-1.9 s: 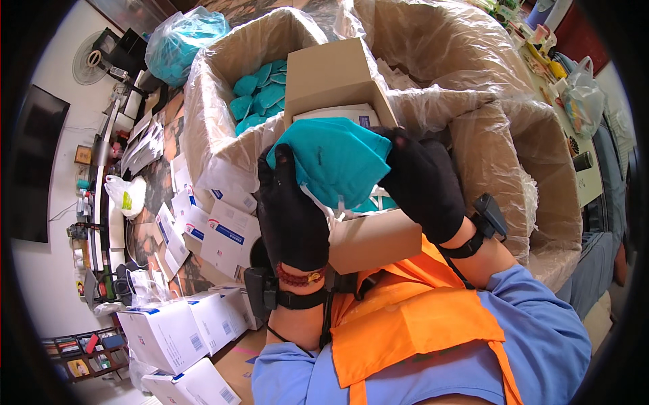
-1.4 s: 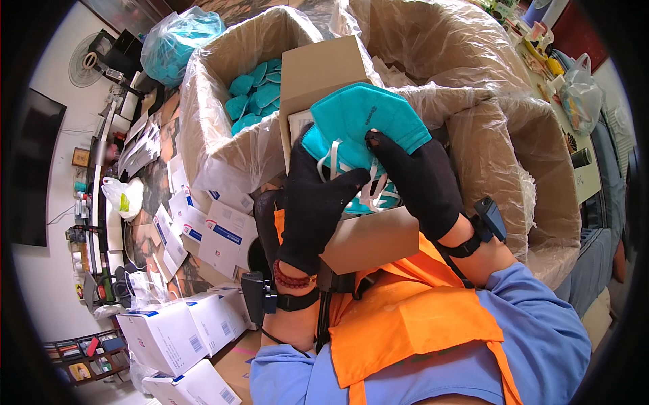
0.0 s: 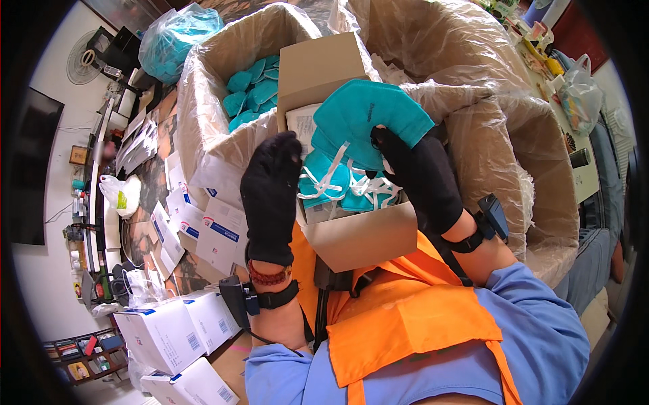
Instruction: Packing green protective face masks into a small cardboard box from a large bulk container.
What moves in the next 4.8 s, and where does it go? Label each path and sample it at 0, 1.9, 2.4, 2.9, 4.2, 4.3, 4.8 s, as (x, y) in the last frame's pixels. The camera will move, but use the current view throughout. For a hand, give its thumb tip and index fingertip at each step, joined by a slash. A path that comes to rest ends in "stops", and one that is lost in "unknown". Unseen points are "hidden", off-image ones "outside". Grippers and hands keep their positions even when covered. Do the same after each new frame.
stack of teal face masks: (371, 122) (376, 224) (406, 152) (405, 218) (396, 129) (406, 124) (384, 156)
bunch of white elastic straps: (343, 167) (312, 222) (356, 193) (195, 174) (367, 194) (366, 189) (339, 221)
left hand: (315, 159)/(307, 140) (256, 168)/(254, 189) (370, 206)/(368, 186) (172, 186)/(181, 182) (372, 182)/(364, 159) (362, 177)/(357, 157) (332, 196)/(338, 179)
right hand: (381, 132)/(373, 128) (368, 262)/(359, 242) (398, 186)/(398, 177) (393, 234)/(388, 221) (385, 152)/(387, 131) (393, 149)/(396, 128) (369, 195)/(370, 169)

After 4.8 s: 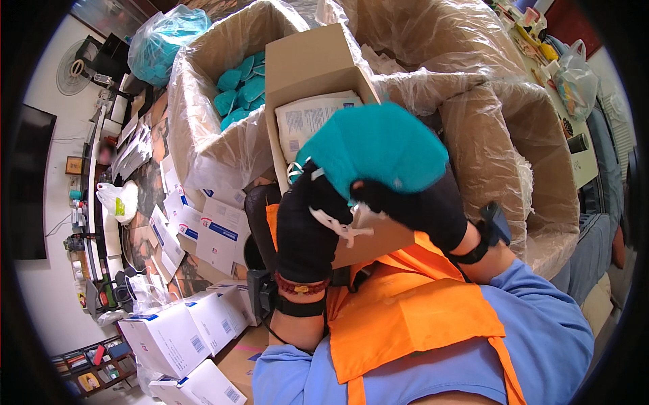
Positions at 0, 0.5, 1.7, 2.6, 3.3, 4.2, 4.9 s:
stack of teal face masks: (375, 149) (394, 121) (247, 69) hidden hidden hidden hidden
bunch of white elastic straps: (333, 218) (345, 175) (284, 142) (330, 140) (381, 143) (382, 145) (402, 145)
left hand: (325, 192)/(330, 175) (344, 172)/(349, 156) (242, 107)/(260, 97) (308, 117)/(324, 120) (370, 194)/(371, 172) (377, 176)/(378, 154) (381, 219)/(381, 213)
right hand: (361, 190)/(361, 163) (371, 156)/(368, 143) (367, 192)/(357, 178) (340, 179)/(333, 193) (370, 131)/(348, 142) (376, 124)/(364, 137) (398, 130)/(387, 137)

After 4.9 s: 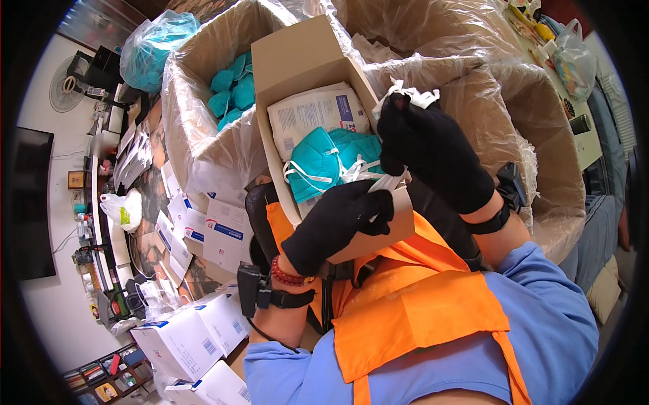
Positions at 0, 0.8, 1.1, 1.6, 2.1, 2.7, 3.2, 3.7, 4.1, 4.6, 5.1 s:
bunch of white elastic straps: (400, 137) (421, 283) (445, 287) (417, 256) (411, 249) (423, 258) (416, 245) (438, 254) (452, 278) (463, 279) (424, 179)
left hand: (382, 214)/(382, 208) (382, 311)/(374, 302) (376, 325)/(366, 319) (403, 276)/(400, 268) (396, 264)/(396, 256) (388, 296)/(383, 295) (390, 261)/(397, 257) (401, 293)/(409, 287) (391, 325)/(388, 319) (376, 337)/(366, 332) (356, 245)/(369, 245)
right hand: (393, 122)/(383, 129) (414, 305)/(406, 299) (441, 315)/(442, 313) (411, 277)/(411, 270) (405, 268)/(408, 259) (416, 279)/(414, 284) (397, 265)/(393, 252) (419, 287)/(408, 289) (437, 314)/(452, 312) (457, 309)/(464, 305) (423, 170)/(387, 168)

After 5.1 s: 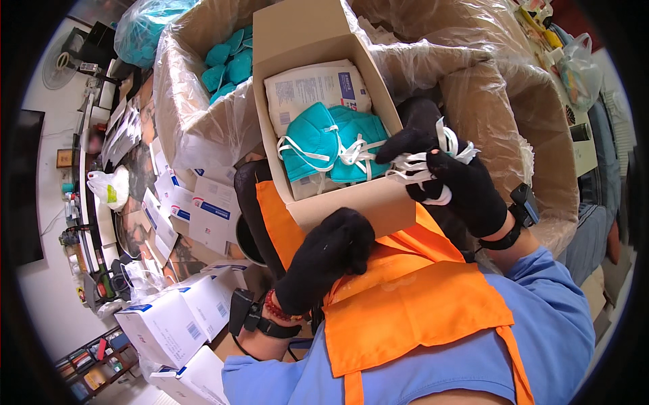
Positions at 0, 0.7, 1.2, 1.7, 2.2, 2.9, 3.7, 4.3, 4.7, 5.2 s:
bunch of white elastic straps: (432, 162) (417, 174) (434, 178) (474, 143) (427, 180) (417, 142) (407, 128) (435, 194) (469, 206) hidden
left hand: (354, 229)/(366, 229) (390, 198)/(396, 178) (393, 229)/(397, 225) (312, 238)/(318, 228) (347, 170)/(382, 189) (337, 161)/(363, 172) (394, 171)/(399, 169) (379, 241)/(380, 237) (356, 289)/(355, 282) (247, 249)/(248, 241)
right hand: (433, 152)/(391, 148) (402, 188)/(393, 173) (428, 167)/(419, 190) (480, 136)/(462, 131) (425, 181)/(411, 179) (418, 136)/(400, 128) (410, 131)/(392, 121) (430, 214)/(423, 218) (471, 201)/(473, 233) (565, 115)/(566, 105)

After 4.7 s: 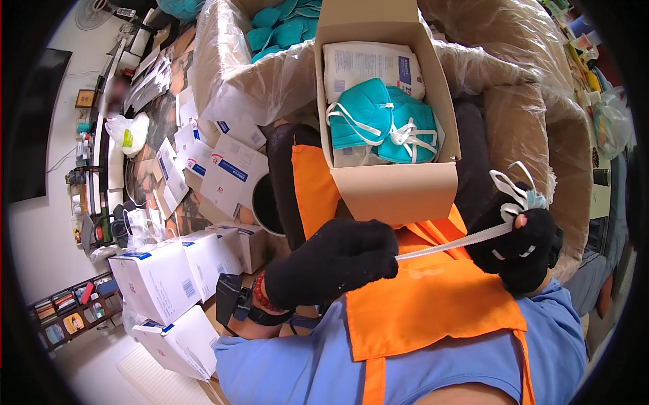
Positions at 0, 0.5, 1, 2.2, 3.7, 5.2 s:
stack of teal face masks: (361, 113) (361, 113) (361, 113) (378, 112) (418, 122) (453, 59)
bunch of white elastic straps: (357, 126) (357, 126) (357, 126) hidden (413, 168) (422, 112)
left hand: (389, 269)/(387, 263) (263, 214)/(266, 206) (262, 163)/(264, 155) (378, 133)/(356, 91) (405, 121)/(395, 106) (393, 127)/(396, 114)
right hand: (509, 204)/(504, 236) (593, 153)/(596, 144) (556, 173)/(561, 163) (414, 113)/(411, 109) (432, 120)/(418, 104) (455, 100)/(457, 73)

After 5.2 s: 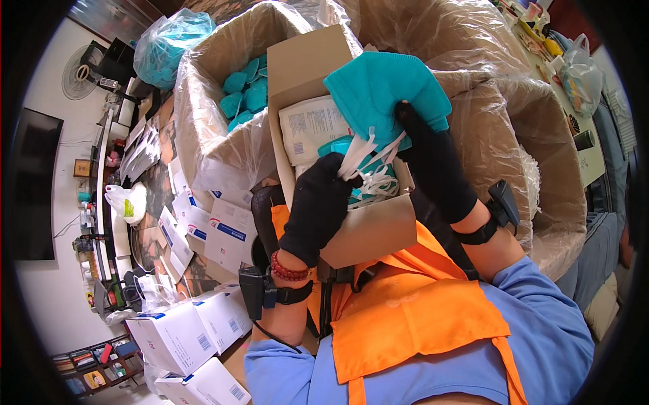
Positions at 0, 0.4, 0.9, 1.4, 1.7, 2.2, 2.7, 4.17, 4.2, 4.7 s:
stack of teal face masks: (387, 96) (390, 88) (378, 108) (376, 104) (367, 147) (370, 210) (439, 152) (381, 120) (378, 125) (368, 117)
bunch of white elastic straps: (365, 157) (357, 153) (355, 162) (353, 152) (323, 180) (311, 197) (225, 204) (296, 193) (302, 186) (354, 177)
left hand: (346, 176)/(347, 163) (321, 184)/(314, 148) (376, 172)/(361, 142) (360, 174)/(354, 168) (292, 159)/(302, 172) (270, 151)/(266, 179) (170, 171)/(179, 191) (298, 179)/(295, 151) (320, 180)/(313, 151) (370, 188)/(372, 168)
right hand: (400, 133)/(396, 106) (405, 112)/(394, 96) (375, 143)/(377, 127) (373, 128)/(370, 121) (351, 180)/(352, 152) (362, 239)/(351, 228) (420, 190)/(414, 174) (415, 111)/(403, 103) (411, 113)/(399, 105) (371, 158)/(373, 140)

